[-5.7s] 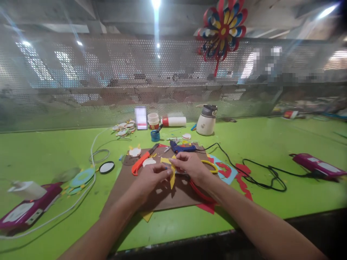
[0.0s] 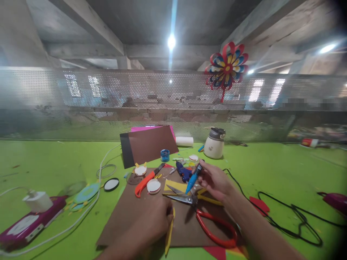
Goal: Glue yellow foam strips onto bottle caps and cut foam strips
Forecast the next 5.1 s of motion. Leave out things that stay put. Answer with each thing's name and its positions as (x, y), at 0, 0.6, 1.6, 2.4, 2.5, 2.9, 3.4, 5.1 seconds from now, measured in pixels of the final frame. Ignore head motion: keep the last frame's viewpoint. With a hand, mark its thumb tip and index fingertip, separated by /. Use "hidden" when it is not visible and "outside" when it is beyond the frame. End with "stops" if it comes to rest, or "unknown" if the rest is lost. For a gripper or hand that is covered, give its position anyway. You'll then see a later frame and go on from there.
black and blue marker: (194, 178) (195, 173) (192, 174) (189, 188) (187, 190) (187, 192) (186, 194) (184, 196)
left hand: (168, 217)/(169, 219) (161, 215)/(161, 223) (161, 222)/(167, 222) unknown
right hand: (197, 161)/(197, 167) (197, 160)/(198, 165) (196, 163)/(194, 169) (185, 182)/(189, 189) (183, 184)/(187, 191) (179, 190)/(184, 196) (178, 193)/(181, 198) (176, 195)/(181, 201)

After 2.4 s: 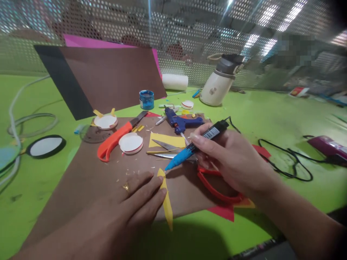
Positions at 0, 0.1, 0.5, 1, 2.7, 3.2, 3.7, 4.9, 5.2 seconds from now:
black and blue marker: (196, 146) (192, 150) (193, 154) (190, 157) (187, 160) (188, 162) (196, 152) (189, 166) (191, 168)
right hand: (190, 136)/(194, 147) (186, 141)/(190, 150) (179, 151)/(187, 160) (176, 156)/(180, 162) (171, 160)/(180, 166) (171, 164)/(180, 167) (183, 147)/(188, 153) (182, 173)/(179, 169) (184, 177)/(178, 173)

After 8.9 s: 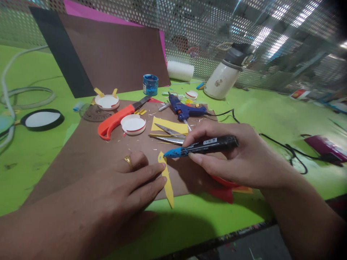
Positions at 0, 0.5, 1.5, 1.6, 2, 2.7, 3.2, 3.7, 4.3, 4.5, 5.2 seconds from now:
black and blue marker: (201, 147) (199, 149) (198, 147) (197, 147) (197, 148) (197, 147) (199, 143) (196, 145) (195, 149) (196, 147) (202, 140)
right hand: (193, 155)/(190, 155) (190, 157)/(186, 155) (193, 155)/(187, 153) (193, 156)/(187, 153) (192, 156)/(186, 153) (191, 156)/(185, 153) (192, 151)/(187, 149) (188, 154)/(184, 151) (189, 157)/(183, 154) (189, 156)/(183, 152) (195, 146)/(192, 144)

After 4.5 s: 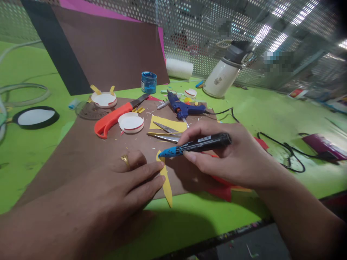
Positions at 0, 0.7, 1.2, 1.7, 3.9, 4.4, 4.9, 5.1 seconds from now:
yellow foam strip: (166, 181) (165, 180) (164, 178) (162, 176) hidden (164, 162) stops
black and blue marker: (195, 146) (201, 138) (213, 108) (213, 109) (156, 73) (156, 73) (156, 73) hidden
stack of brown, black and pink sheets: (104, 48) (104, 48) (104, 48) (104, 48) (114, 60) (120, 42) hidden hidden
left hand: (148, 195)/(164, 189) (147, 201)/(166, 188) (154, 209)/(170, 186) (153, 211)/(168, 189) unknown
right hand: (187, 155)/(182, 151) (193, 144)/(191, 142) (209, 110)/(204, 102) (223, 94)/(212, 99) (121, 29)/(122, 27) (129, 27)/(132, 25) unknown

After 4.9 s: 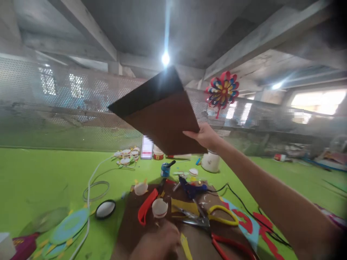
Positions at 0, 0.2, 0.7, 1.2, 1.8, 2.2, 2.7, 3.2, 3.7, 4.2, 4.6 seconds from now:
stack of brown, black and pink sheets: (160, 116) (185, 127) (132, 196) (128, 208) (152, 245) (165, 255) (186, 244) (194, 254) (192, 257) (197, 245) (198, 248)
right hand: (183, 132)/(182, 134) (204, 145)/(199, 138) (170, 202)/(161, 187) (169, 216)/(156, 204) (188, 215)/(179, 210) (200, 219)/(193, 213) (220, 209)/(216, 219) (221, 210)/(217, 212) (220, 219)/(215, 216) (227, 216)/(219, 207) (227, 217)/(221, 211)

